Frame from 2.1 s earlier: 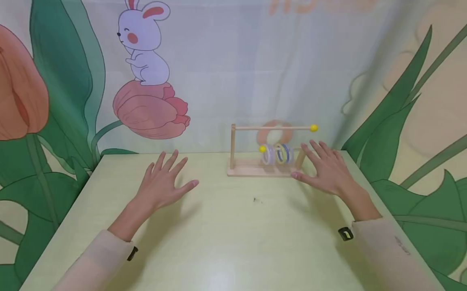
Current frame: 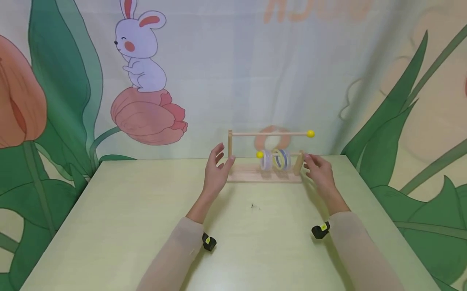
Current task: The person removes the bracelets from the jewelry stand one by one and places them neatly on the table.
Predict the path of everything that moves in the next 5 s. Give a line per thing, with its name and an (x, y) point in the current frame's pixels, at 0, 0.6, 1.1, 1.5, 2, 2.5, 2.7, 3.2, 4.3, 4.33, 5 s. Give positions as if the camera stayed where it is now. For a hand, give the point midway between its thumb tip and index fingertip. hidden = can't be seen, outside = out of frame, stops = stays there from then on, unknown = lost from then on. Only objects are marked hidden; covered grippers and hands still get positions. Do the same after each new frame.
wooden jewelry stand with yellow knobs: (265, 161) (265, 161) (265, 161) (265, 161) (265, 162) (264, 161) (261, 161) (241, 164) (225, 166) stops
white bangle: (264, 160) (264, 160) (264, 160) (264, 160) (264, 160) (264, 160) (262, 160) (242, 163) (225, 165) stops
lavender bangle: (267, 160) (267, 160) (267, 160) (267, 160) (267, 160) (267, 160) (265, 159) (245, 163) (227, 165) stops
pale pink bangle: (270, 160) (270, 160) (270, 160) (270, 160) (270, 160) (270, 160) (268, 159) (247, 163) (230, 165) stops
left hand: (228, 149) (232, 146) (232, 147) (232, 147) (233, 148) (231, 146) (228, 146) (209, 150) (192, 153) stops
right hand: (299, 154) (295, 151) (294, 152) (294, 153) (295, 153) (293, 152) (290, 152) (273, 154) (257, 156) stops

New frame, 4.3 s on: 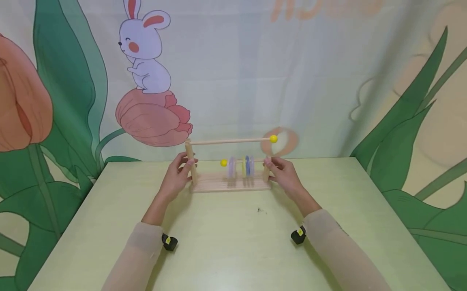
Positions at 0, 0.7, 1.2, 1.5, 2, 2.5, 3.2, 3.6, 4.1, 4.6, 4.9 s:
left hand: (197, 155) (197, 155) (197, 155) (197, 154) (197, 154) (197, 153) (194, 139) stops
right hand: (263, 158) (262, 159) (262, 159) (262, 159) (264, 157) (266, 155) (238, 164) (230, 163) stops

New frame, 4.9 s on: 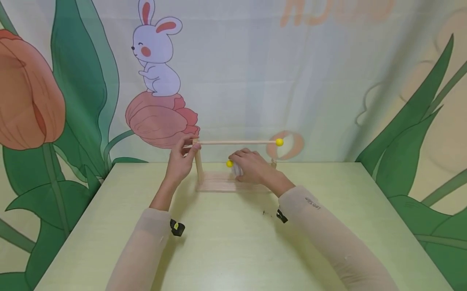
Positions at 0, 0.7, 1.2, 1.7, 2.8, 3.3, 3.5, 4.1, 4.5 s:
white bangle: (236, 168) (234, 168) (231, 167) (225, 167) (213, 182) (212, 202) (212, 208) (213, 214) (213, 216)
right hand: (233, 167) (231, 167) (229, 165) (224, 165) (213, 180) (212, 195) (212, 201) (215, 209) (215, 211)

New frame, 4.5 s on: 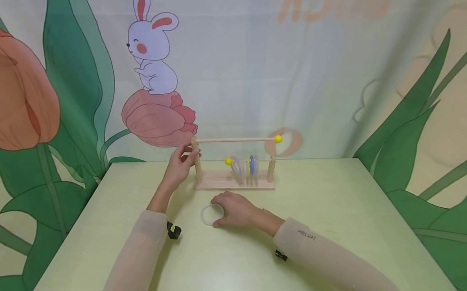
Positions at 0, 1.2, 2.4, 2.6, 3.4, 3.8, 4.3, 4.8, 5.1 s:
right hand: (214, 209) (225, 170) (239, 165) (236, 166) stops

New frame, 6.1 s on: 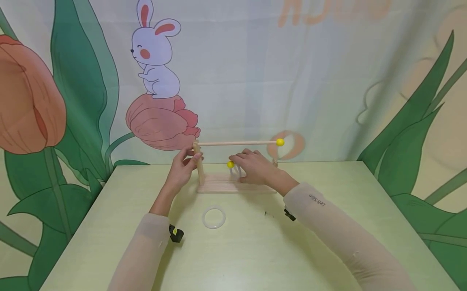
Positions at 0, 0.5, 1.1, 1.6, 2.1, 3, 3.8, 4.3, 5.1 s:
lavender bangle: (236, 171) (229, 170) (227, 175) (226, 178) (226, 185) (235, 206) (236, 212) (237, 216) (237, 217)
right hand: (234, 168) (228, 168) (226, 171) (226, 174) (226, 181) (235, 200) (237, 206) (237, 209) (237, 212)

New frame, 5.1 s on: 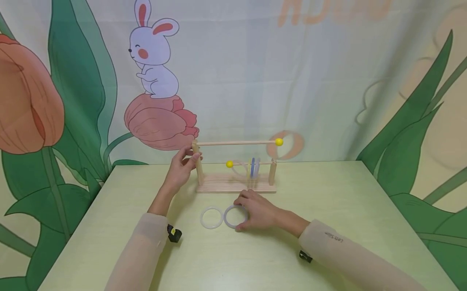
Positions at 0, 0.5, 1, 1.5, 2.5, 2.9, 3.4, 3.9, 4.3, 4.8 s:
right hand: (235, 212) (235, 212) (231, 200) (230, 176) (236, 162) (238, 161) (237, 164) (237, 165) stops

